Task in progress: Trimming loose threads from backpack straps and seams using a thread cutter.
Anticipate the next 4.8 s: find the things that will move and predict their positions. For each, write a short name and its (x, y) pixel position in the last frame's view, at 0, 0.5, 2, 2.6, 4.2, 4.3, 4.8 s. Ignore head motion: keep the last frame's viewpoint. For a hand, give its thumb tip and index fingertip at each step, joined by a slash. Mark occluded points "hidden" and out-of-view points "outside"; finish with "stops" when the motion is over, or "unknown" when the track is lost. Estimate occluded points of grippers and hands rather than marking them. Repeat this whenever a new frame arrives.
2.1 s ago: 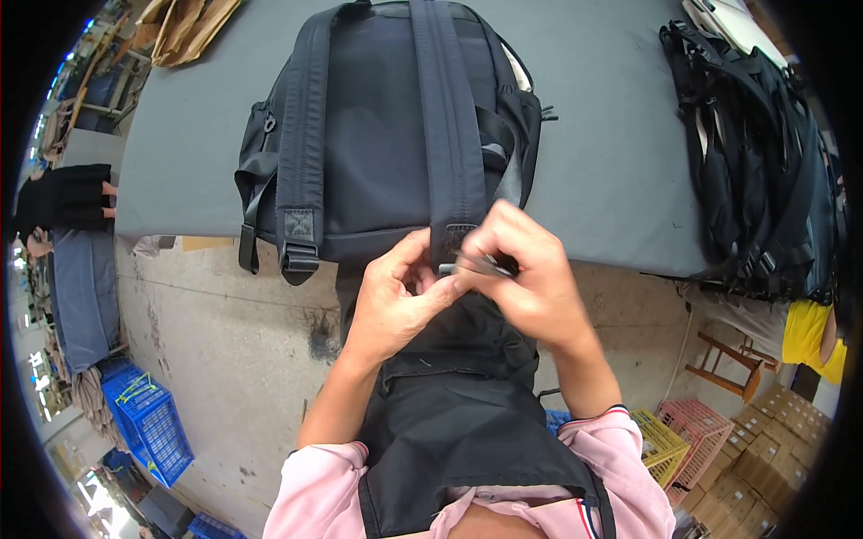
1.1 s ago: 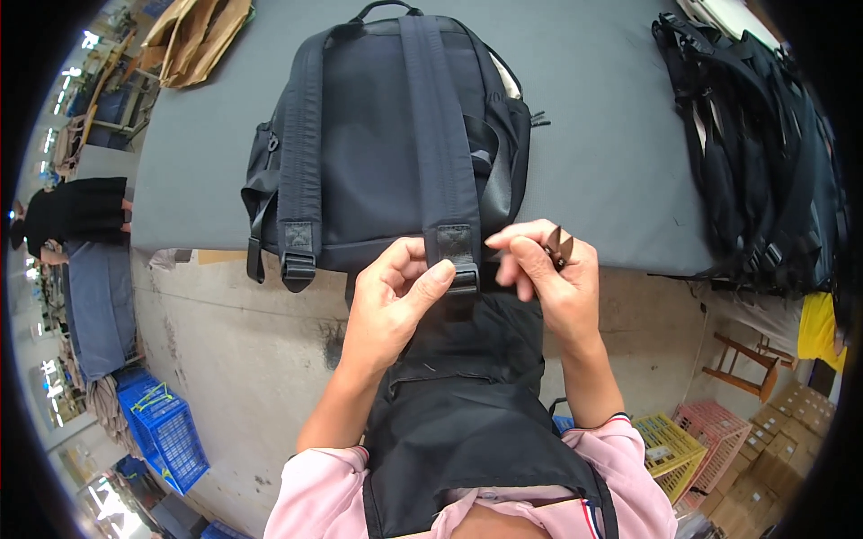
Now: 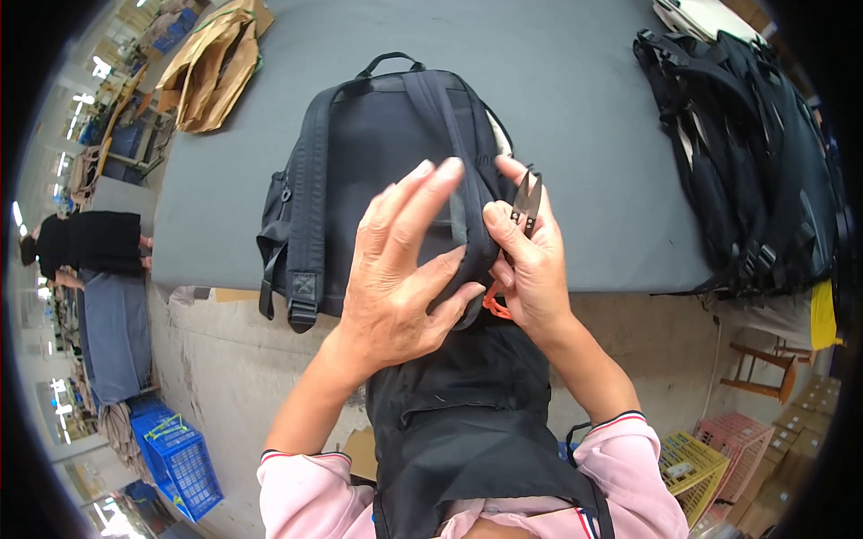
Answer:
thread snips with orange tie: (523, 213) (515, 237) (532, 227) (499, 306) (503, 319) (510, 319) (508, 358)
left hand: (467, 281)/(458, 259) (459, 245)/(465, 226) (457, 288)/(439, 266) (452, 340)/(449, 310) (473, 356)/(431, 293) (470, 355)/(428, 292) (468, 294)/(453, 245)
right hand: (496, 209)/(498, 171) (501, 236)/(511, 216) (522, 240)/(528, 219) (471, 314)/(479, 292) (497, 327)/(503, 307) (500, 322)/(506, 302) (475, 363)/(490, 335)

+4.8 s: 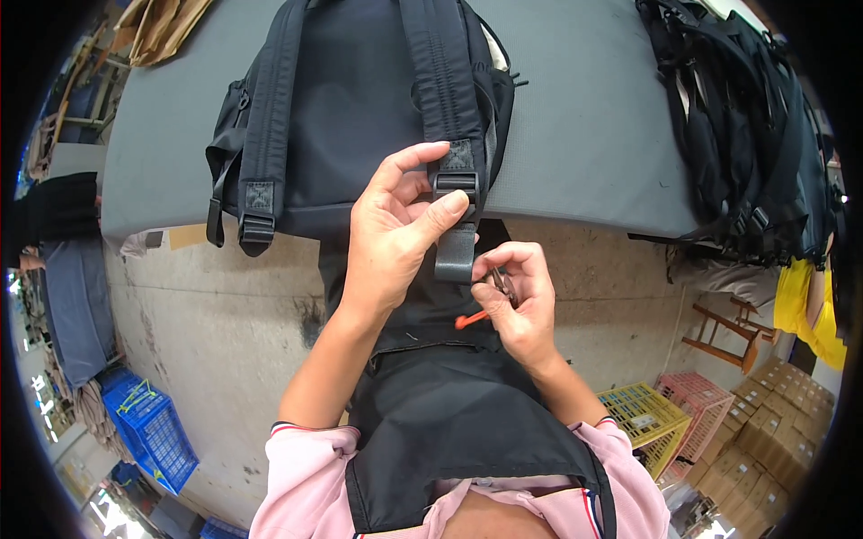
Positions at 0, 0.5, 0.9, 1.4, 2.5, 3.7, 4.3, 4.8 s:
black backpack: (356, 105) (356, 105) (356, 105) (356, 105) (356, 105) (356, 105) (356, 105) (374, 106)
thread snips with orange tie: (503, 283) (506, 283) (525, 337) (558, 203) (537, 237) (508, 308) (500, 301) (540, 271)
left hand: (465, 200)/(446, 147) (479, 236)/(474, 180) (488, 234)/(483, 185) (495, 252)/(490, 226) (488, 234)/(480, 227) (482, 321)/(484, 298) (479, 320)/(477, 300) (201, 205)/(184, 162)
right hand: (464, 289)/(482, 255) (482, 274)/(481, 261) (497, 318)/(490, 300) (537, 199)/(532, 211) (524, 244)/(534, 228) (503, 318)/(513, 292) (501, 310)/(511, 292) (514, 269)/(528, 246)

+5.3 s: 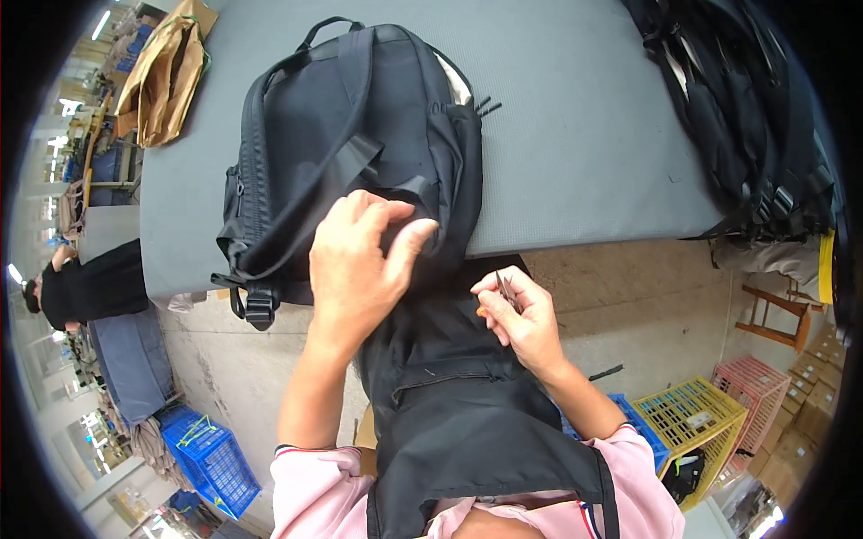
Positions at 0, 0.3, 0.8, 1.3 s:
thread snips with orange tie: (508, 294) (507, 302) (487, 280) (460, 266)
left hand: (425, 225)/(403, 217) (427, 188)/(417, 197) (393, 190)/(399, 211) (397, 193)/(403, 201)
right hand: (481, 292)/(477, 289) (474, 295)/(467, 300) (454, 278)/(445, 283) (423, 272)/(445, 245)

